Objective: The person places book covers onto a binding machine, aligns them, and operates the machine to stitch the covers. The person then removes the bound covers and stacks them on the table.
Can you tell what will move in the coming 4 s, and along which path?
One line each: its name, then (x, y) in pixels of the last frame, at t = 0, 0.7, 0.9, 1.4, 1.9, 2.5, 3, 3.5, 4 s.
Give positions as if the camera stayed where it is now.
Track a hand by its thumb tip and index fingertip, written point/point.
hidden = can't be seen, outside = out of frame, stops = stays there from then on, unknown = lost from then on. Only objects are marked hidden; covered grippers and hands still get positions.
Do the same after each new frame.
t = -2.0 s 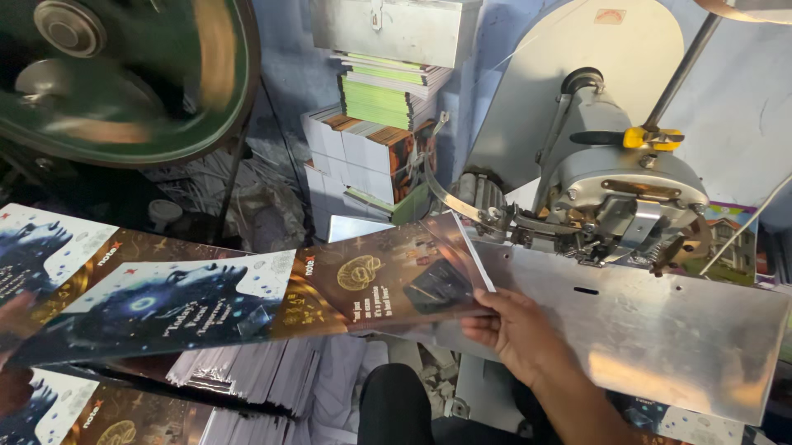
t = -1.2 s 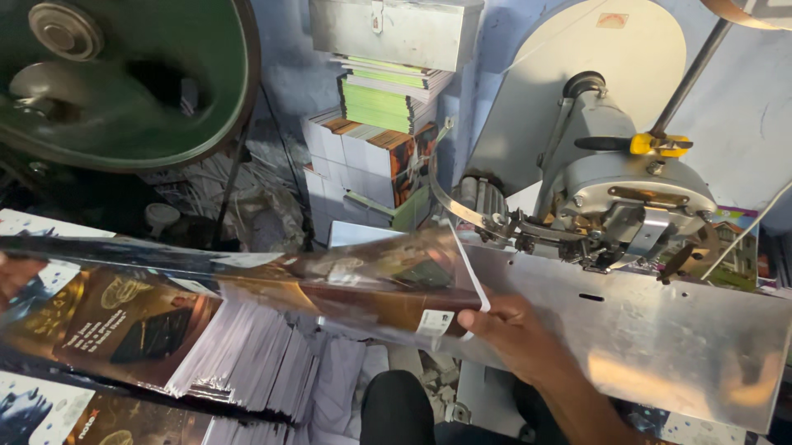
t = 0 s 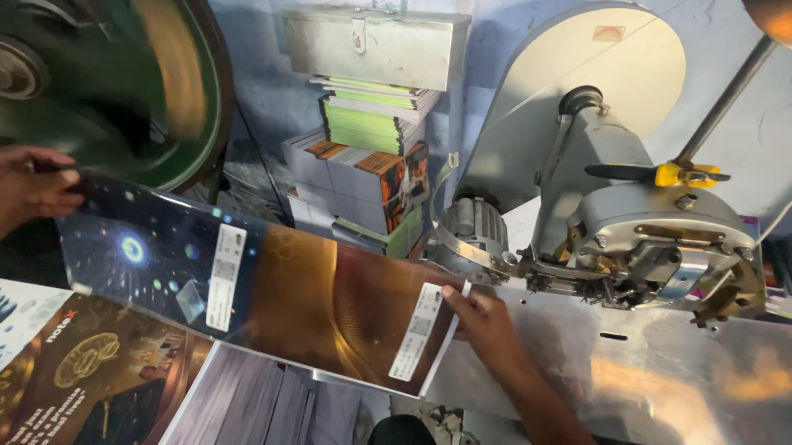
blue and brown covered booklet: (254, 290) (313, 315) (327, 316) (373, 326) (389, 333) (430, 347) (434, 343) (442, 347) (443, 349)
left hand: (93, 189)/(87, 179) (175, 216)/(174, 202) (197, 219)/(196, 208) (245, 225)/(247, 216) (258, 238)/(258, 228) (278, 263)/(279, 255) (285, 261)/(288, 249) (296, 262)/(298, 251) (297, 265)/(297, 252)
right hand: (451, 293)/(440, 299) (502, 301)/(502, 317) (522, 304)/(521, 324) (568, 315)/(578, 339) (591, 319)/(599, 345) (621, 327)/(634, 354) (628, 330)/(663, 337) (638, 347)/(644, 311) (638, 348)/(647, 312)

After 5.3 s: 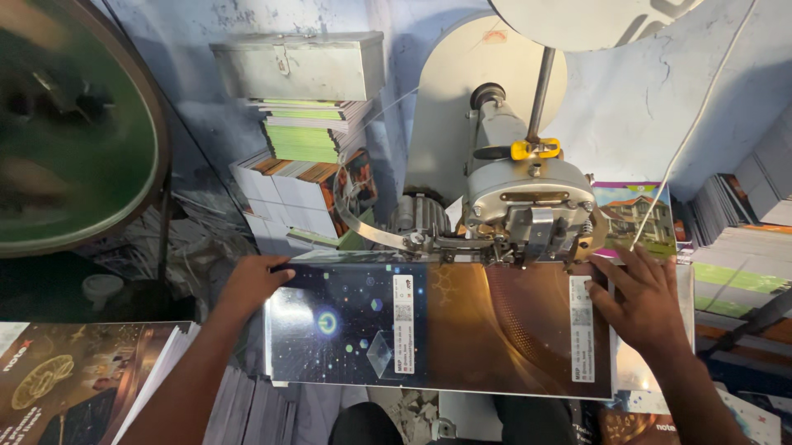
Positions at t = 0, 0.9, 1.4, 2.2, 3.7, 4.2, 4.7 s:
blue and brown covered booklet: (433, 326) (470, 326) (486, 328) (501, 325) (585, 329) (613, 332) (618, 331)
left hand: (290, 275)/(285, 258) (325, 273)/(315, 259) (339, 276)/(329, 259) (343, 288)/(340, 271) (414, 294)/(414, 275) (436, 297)/(438, 275) (441, 298)/(443, 278)
right hand: (591, 291)/(596, 258) (629, 290)/(635, 254) (648, 291)/(655, 256) (600, 284)/(609, 258) (536, 282)/(542, 257) (543, 286)/(551, 260) (550, 285)/(561, 258)

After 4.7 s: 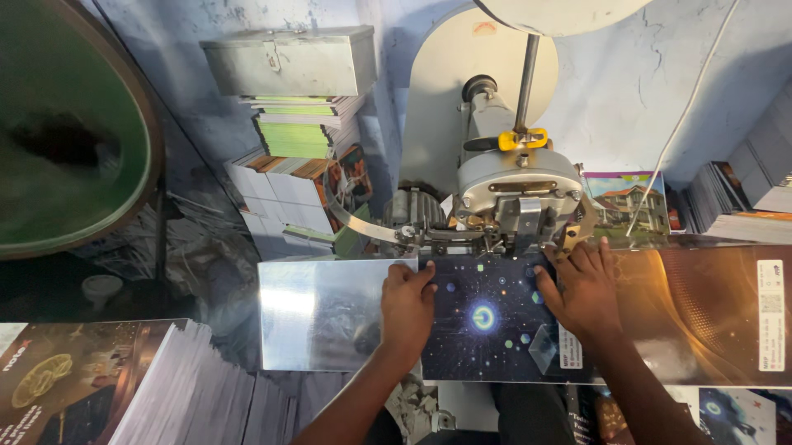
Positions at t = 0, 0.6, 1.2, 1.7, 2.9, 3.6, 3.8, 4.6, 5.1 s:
blue and brown covered booklet: (606, 316) (630, 316) (660, 314) (671, 311) (779, 320) outside outside outside outside
left hand: (432, 287)/(433, 267) (453, 289)/(458, 265) (476, 291)/(481, 266) (479, 290)/(483, 264) (483, 302)/(480, 265) stops
right hand: (540, 272)/(551, 246) (522, 274)/(529, 250) (547, 274)/(558, 261) (549, 273)/(560, 260) (726, 306)/(722, 272) outside outside (729, 385)/(761, 360) (685, 323)/(712, 291)

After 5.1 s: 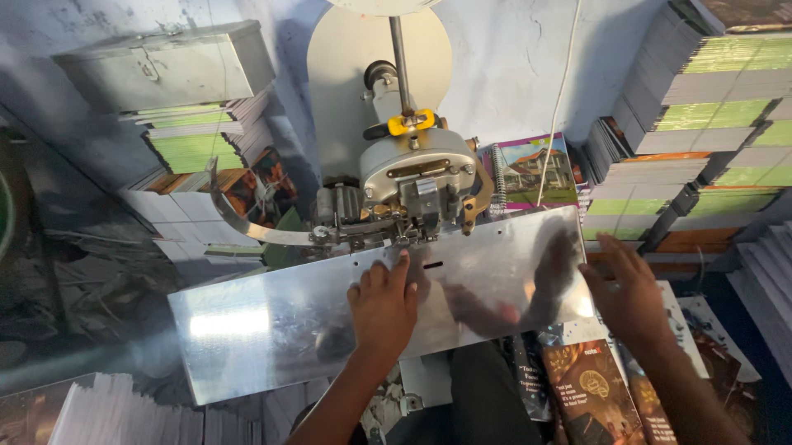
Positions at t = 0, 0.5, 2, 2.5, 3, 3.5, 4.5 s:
blue and brown covered booklet: (31, 414) (31, 414) (31, 414) (31, 414) (31, 414) (31, 414) outside
left hand: (413, 290)/(404, 255) (411, 309)/(399, 261) (123, 422)/(86, 395) outside outside outside outside
right hand: (582, 271)/(599, 238) (491, 282)/(494, 249) (374, 308)/(364, 276) (375, 308)/(366, 276) (374, 308)/(365, 274) (366, 326)/(361, 284) (174, 427)/(183, 415)

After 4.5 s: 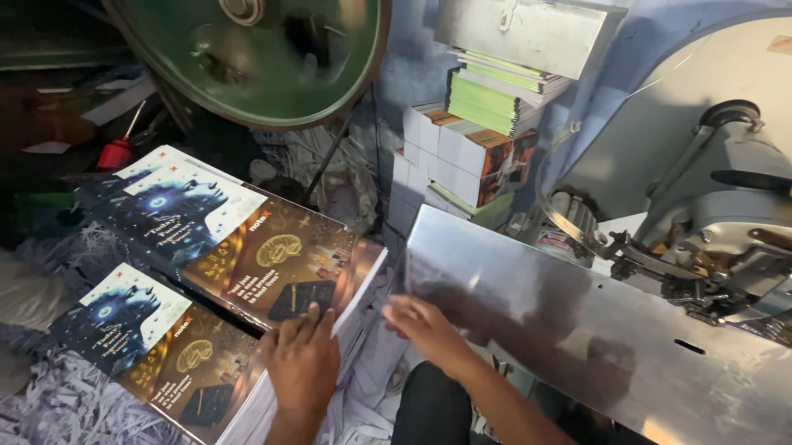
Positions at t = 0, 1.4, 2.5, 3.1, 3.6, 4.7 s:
blue and brown covered booklet: (223, 241) (374, 286) (385, 293) stops
left hand: (328, 332)/(329, 311) (456, 270)/(438, 223) (466, 277)/(459, 246) (467, 278)/(459, 248) (464, 281)/(465, 245) (460, 281)/(458, 258)
right hand: (391, 311)/(386, 303) (533, 329)/(518, 307) (551, 340)/(540, 324) (556, 339)/(546, 314) (556, 340)/(550, 316) (557, 338)/(556, 302)

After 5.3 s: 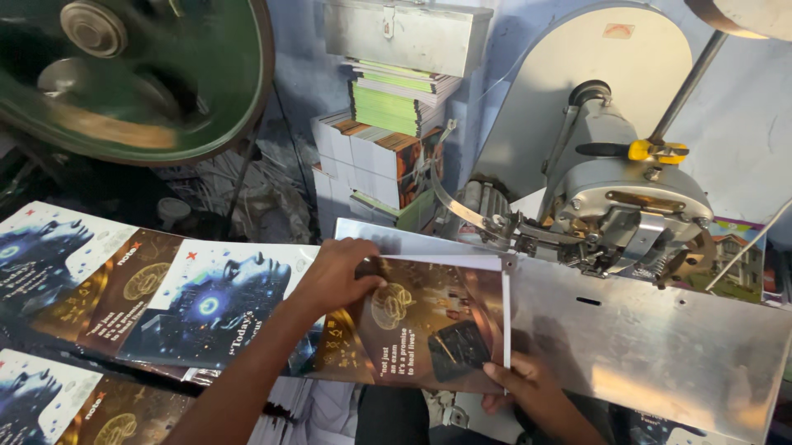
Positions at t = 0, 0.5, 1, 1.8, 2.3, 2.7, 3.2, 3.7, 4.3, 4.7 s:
blue and brown covered booklet: (312, 310) (360, 321) (369, 328) (367, 319) (333, 291) (333, 281) (230, 248) (225, 206) (320, 230) (342, 269)
left hand: (383, 283)/(375, 255) (305, 269)/(287, 254) (233, 268)/(210, 248) (158, 321)/(154, 311) (124, 278)/(121, 253) (129, 222)/(124, 199) (68, 158)/(57, 143) (72, 115)/(54, 97) (183, 124)/(172, 107) (218, 171)/(209, 173)
right hand: (491, 369)/(485, 373) (530, 379)/(522, 382) (542, 382)/(534, 386) (556, 366)/(550, 363) (597, 323)/(559, 333) (582, 330)/(572, 344) (495, 365)/(463, 348) (441, 294)/(424, 282) (492, 260)/(477, 255) (514, 263)/(505, 279)

